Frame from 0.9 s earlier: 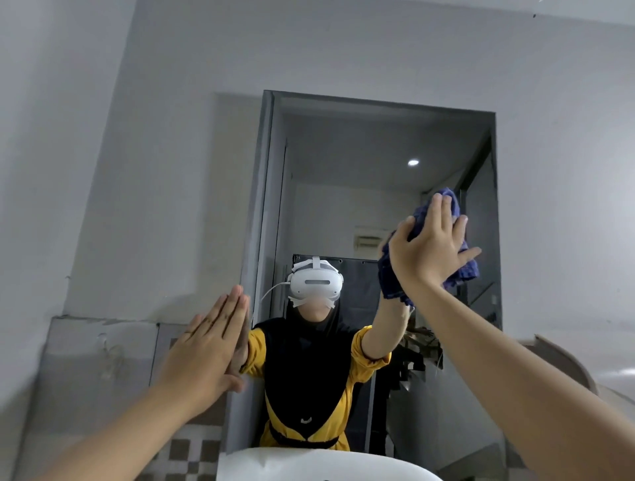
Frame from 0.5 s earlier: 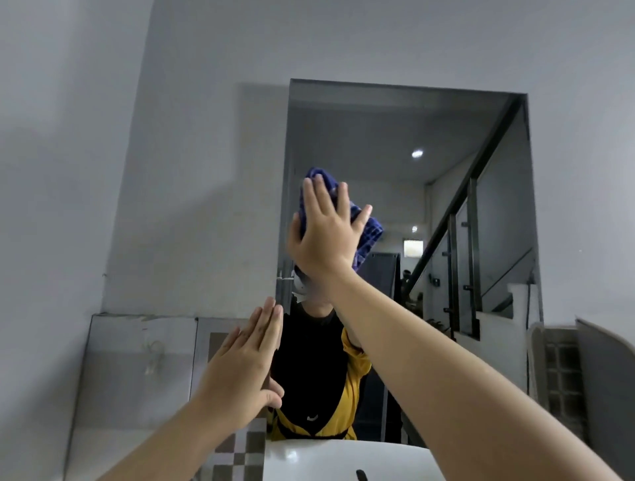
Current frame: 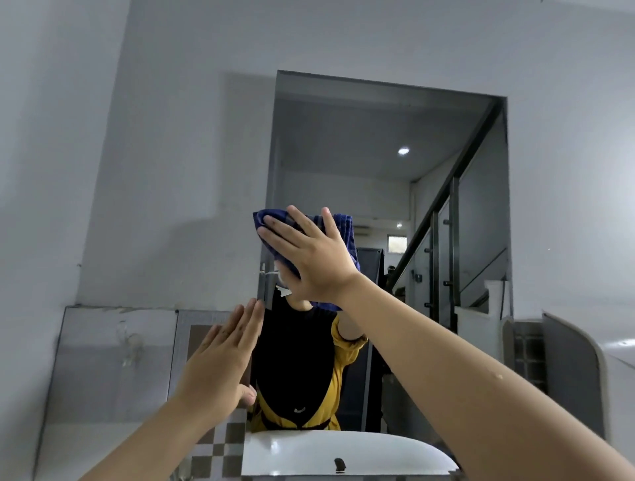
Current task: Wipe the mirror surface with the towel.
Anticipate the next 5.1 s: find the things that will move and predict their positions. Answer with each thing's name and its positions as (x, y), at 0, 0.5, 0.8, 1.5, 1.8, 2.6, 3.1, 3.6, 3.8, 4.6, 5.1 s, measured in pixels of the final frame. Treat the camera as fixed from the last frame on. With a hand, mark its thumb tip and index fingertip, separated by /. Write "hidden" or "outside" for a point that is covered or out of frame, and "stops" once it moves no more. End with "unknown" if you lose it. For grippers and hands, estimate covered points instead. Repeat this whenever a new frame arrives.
blue checkered towel: (313, 240) (441, 254) (504, 268) (384, 291) (300, 295) (443, 318) (474, 353) (354, 349) (300, 357) (483, 401) (404, 439)
left hand: (252, 405)/(259, 302) (256, 404)/(258, 302) (264, 392)/(256, 296) (258, 407)/(261, 333) (255, 434)/(252, 347) (245, 455)/(247, 366) (248, 455)/(250, 366) (250, 451)/(250, 367) (257, 452)/(244, 377) (259, 465)/(243, 390) (244, 467)/(241, 389)
right hand: (280, 262)/(266, 230) (410, 255)/(408, 222) (475, 255)/(490, 227) (347, 285)/(365, 253) (262, 304)/(265, 267) (409, 323)/(403, 288) (456, 336)/(485, 313) (319, 343)/(340, 311) (262, 361)/(267, 325) (468, 395)/(480, 362) (382, 420)/(413, 400)

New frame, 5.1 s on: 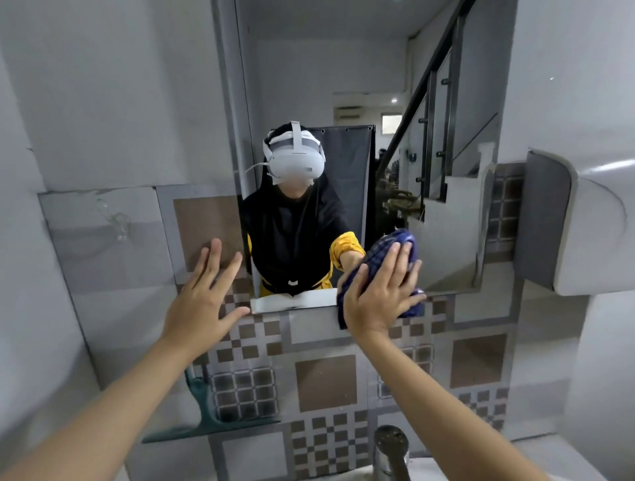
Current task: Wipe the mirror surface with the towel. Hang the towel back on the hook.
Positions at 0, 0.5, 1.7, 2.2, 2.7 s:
blue checkered towel: (385, 276) (258, 284) (118, 284) (114, 234) (121, 262)
left hand: (252, 308)/(236, 253) (183, 307)/(168, 258) (50, 251)/(74, 237) (65, 193)/(83, 193) (68, 225)/(94, 211)
right hand: (366, 264)/(394, 246) (236, 292)/(229, 261) (156, 225)/(114, 223) (100, 192)/(108, 167) (120, 215)/(134, 209)

